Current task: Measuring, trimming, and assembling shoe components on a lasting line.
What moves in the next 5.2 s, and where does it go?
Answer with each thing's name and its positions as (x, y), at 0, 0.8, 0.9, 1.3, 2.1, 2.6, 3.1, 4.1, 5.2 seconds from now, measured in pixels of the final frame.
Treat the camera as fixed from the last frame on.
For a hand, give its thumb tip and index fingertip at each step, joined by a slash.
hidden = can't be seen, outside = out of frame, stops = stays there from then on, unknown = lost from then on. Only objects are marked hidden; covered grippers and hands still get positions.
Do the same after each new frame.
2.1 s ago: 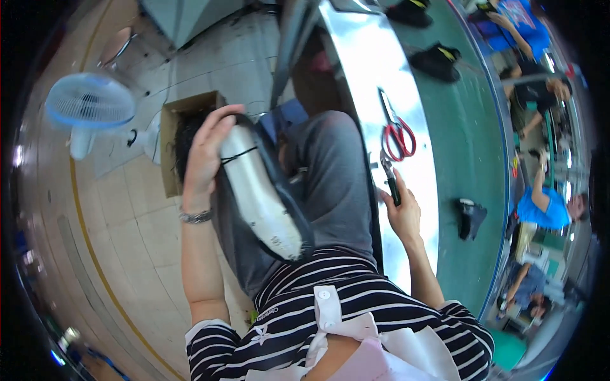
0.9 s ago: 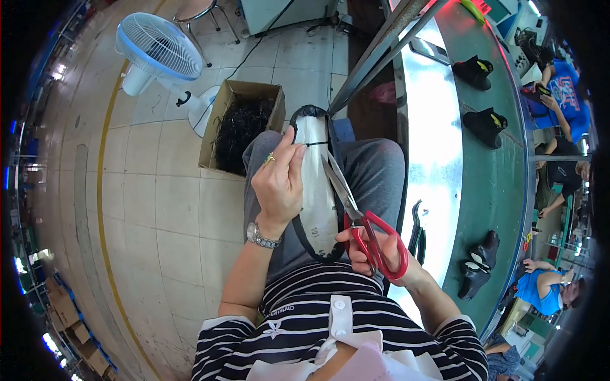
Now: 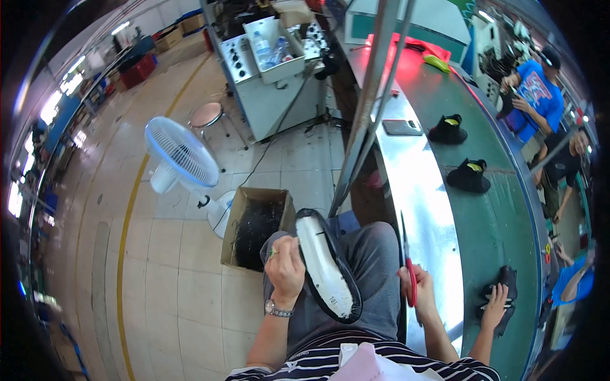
black ankle boot on a last: (327, 266) (301, 259) (302, 259) (332, 237) (339, 212) (347, 225) (358, 230) (361, 227) (343, 227)
red-handled scissors: (409, 267) (436, 248) stops
green-handled lasting pliers: (423, 291) (423, 291) (423, 291) (423, 291) (420, 271) (391, 219) (391, 225) (402, 213) (384, 210)
left hand: (294, 240)/(292, 244) (215, 249)/(217, 241) (192, 230)/(194, 220) (283, 216)/(275, 188) (348, 172)/(337, 178) (357, 242)/(349, 197) (362, 247)/(364, 211) (363, 241)/(364, 210) (364, 232)/(363, 209)
right hand: (401, 270)/(399, 278) (314, 303)/(339, 253) (322, 301)/(348, 250) (405, 273)/(421, 254) (413, 278)/(416, 257) (384, 227)/(376, 204) (397, 243)/(394, 214) (396, 216)/(396, 191) (389, 224)/(388, 193)

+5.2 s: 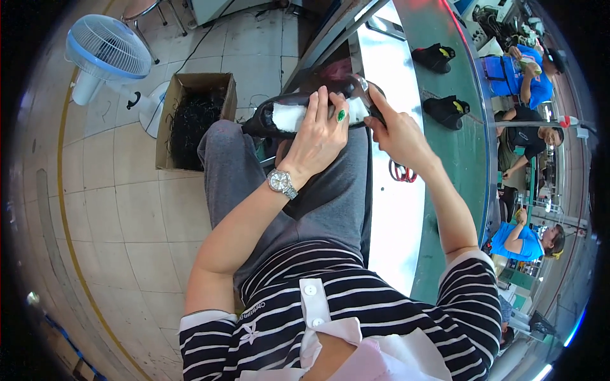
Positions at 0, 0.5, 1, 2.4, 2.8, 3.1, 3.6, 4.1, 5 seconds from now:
black ankle boot on a last: (305, 114) (305, 112) (328, 112) (303, 109) (313, 122) (289, 161) (276, 157) (270, 162) (259, 164)
green-handled lasting pliers: (368, 101) (359, 101) (355, 88) (300, 95) (360, 86) (348, 167) (262, 193) (290, 187) (269, 123)
left hand: (336, 123)/(339, 95) (338, 122)/(339, 105) (316, 122)/(312, 92) (295, 134)/(274, 74) (289, 141)/(268, 66) (285, 186)/(247, 140) (243, 182)/(244, 185) (252, 189)/(249, 169) (254, 154)/(257, 145)
right hand: (370, 118)/(372, 83) (365, 116)/(367, 79) (357, 121)/(355, 76) (319, 122)/(320, 71) (357, 109)/(362, 70) (347, 170)/(345, 138) (308, 196)/(273, 162) (311, 199)/(271, 174) (281, 111)/(236, 96)

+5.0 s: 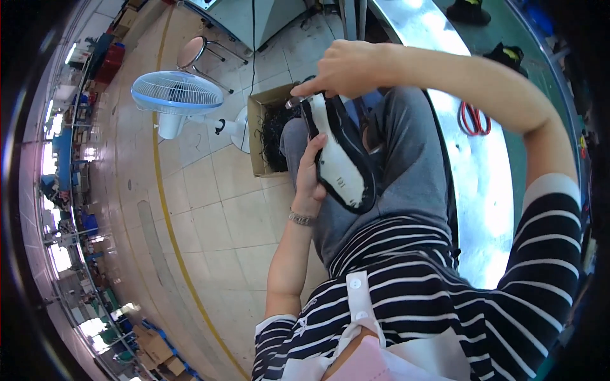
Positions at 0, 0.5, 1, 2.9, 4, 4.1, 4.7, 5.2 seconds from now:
black ankle boot on a last: (335, 148) (340, 147) (345, 142) (344, 130) (349, 142) (351, 139) (350, 137) (352, 148)
green-handled lasting pliers: (299, 100) (316, 114) (320, 136) (312, 164) (322, 210) (325, 208) (329, 164) (340, 89)
left hand: (321, 137)/(324, 130) (324, 137)/(331, 130) (343, 154)/(336, 127) (353, 168)/(354, 149) (355, 193)/(356, 169) (364, 196)/(366, 174) (369, 193)/(369, 172) (352, 138)/(343, 122)
right hand: (327, 94)/(286, 93) (344, 117)/(300, 110) (348, 140)/(314, 123) (358, 151)/(307, 154) (368, 182)/(315, 183) (372, 179)/(319, 183) (368, 166)/(327, 152) (366, 108)/(342, 77)

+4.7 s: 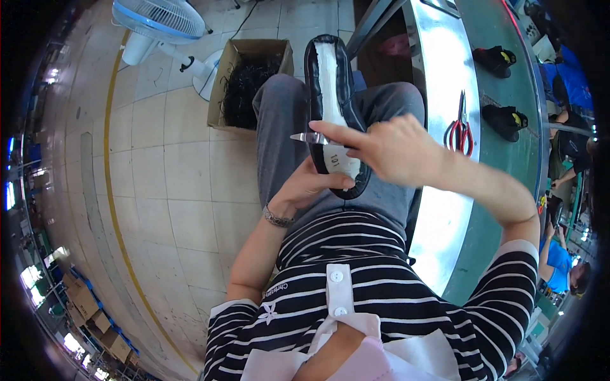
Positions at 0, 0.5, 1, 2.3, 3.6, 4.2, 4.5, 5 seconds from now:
black ankle boot on a last: (335, 114) (336, 127) (356, 125) (507, 200) (515, 211) hidden hidden hidden
black ankle boot on a last: (504, 121) (504, 121) (504, 121) (504, 121) (348, 136) (301, 133) (328, 135) (343, 139)
green-handled lasting pliers: (319, 139) (359, 63) (438, 167) (455, 169) hidden (440, 164) (433, 140) (371, 70)
left hand: (344, 181)/(348, 158) (347, 118)/(336, 97) (360, 174)/(343, 95) (413, 175)/(417, 137) (358, 184)/(347, 118) (307, 107)/(305, 106) (340, 102)/(323, 91) (328, 61)/(334, 53)
right hand: (359, 154)/(319, 124) (375, 93)/(366, 52) (435, 183)/(448, 165) (502, 177)/(511, 178) (433, 110)/(423, 98) (437, 185)/(441, 173) (423, 161)/(416, 137) (375, 90)/(370, 74)

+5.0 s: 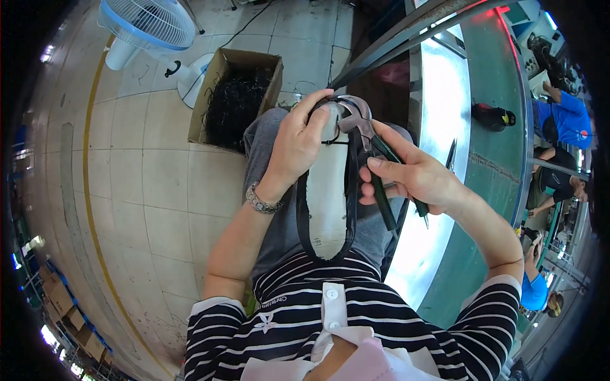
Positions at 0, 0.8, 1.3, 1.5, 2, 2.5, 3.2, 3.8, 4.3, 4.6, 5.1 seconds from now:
black ankle boot on a last: (327, 181) (340, 179) (339, 176) (331, 173) (321, 179) (326, 178) (331, 181) stops
red-handled scissors: (451, 155) (451, 155) (451, 155) (451, 155) (451, 155) (443, 176) (380, 221) (447, 186) (462, 192) stops
green-handled lasting pliers: (375, 152) (374, 131) (381, 86) (358, 117) (429, 193) (422, 212) (422, 212) (422, 212) (419, 200) (424, 192) (351, 95)
left hand: (325, 109)/(332, 96) (332, 104)/(338, 96) (328, 109)/(334, 91) (326, 110)/(335, 96) (337, 97)/(345, 98) (330, 128)/(330, 93) (323, 133)/(319, 132) (277, 157)/(273, 144) (235, 86)/(220, 80) (311, 113)/(301, 102) (301, 112)/(300, 106)
right hand: (371, 157)/(367, 127) (393, 163)/(382, 120) (377, 128)/(368, 74) (373, 149)/(364, 104) (416, 200)/(432, 179) (442, 188)/(448, 184) (396, 218)/(355, 236) (436, 196)/(445, 190) (405, 213)/(425, 198) (428, 188)/(421, 175) (367, 129)/(362, 82)

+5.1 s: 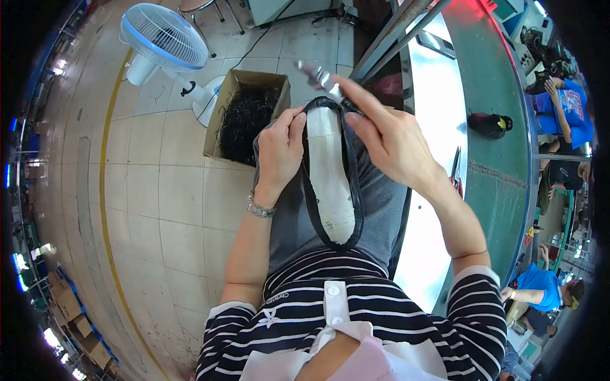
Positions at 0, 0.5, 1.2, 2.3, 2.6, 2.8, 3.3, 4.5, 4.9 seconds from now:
black ankle boot on a last: (332, 174) (355, 161) (371, 114) (387, 137) (374, 131) (368, 127) (368, 126) (355, 124) (365, 123)
green-handled lasting pliers: (332, 89) (452, 106) (430, 133) (423, 138) (433, 112) (452, 119) (438, 126) (418, 100) (416, 96)
left hand: (302, 115)/(302, 112) (386, 157)/(388, 137) (391, 83)/(373, 80) (383, 155)/(398, 118) (384, 154)/(396, 118) (385, 152)/(395, 116) (385, 151)/(394, 115) (386, 143)/(392, 116) (358, 135)/(367, 103)
right hand: (355, 121)/(346, 83) (441, 109)/(428, 92) (421, 143)/(420, 118) (429, 175)/(424, 135) (430, 137)/(437, 109) (430, 132)/(437, 105) (427, 136)/(430, 110) (414, 132)/(424, 91) (412, 125)/(424, 81)

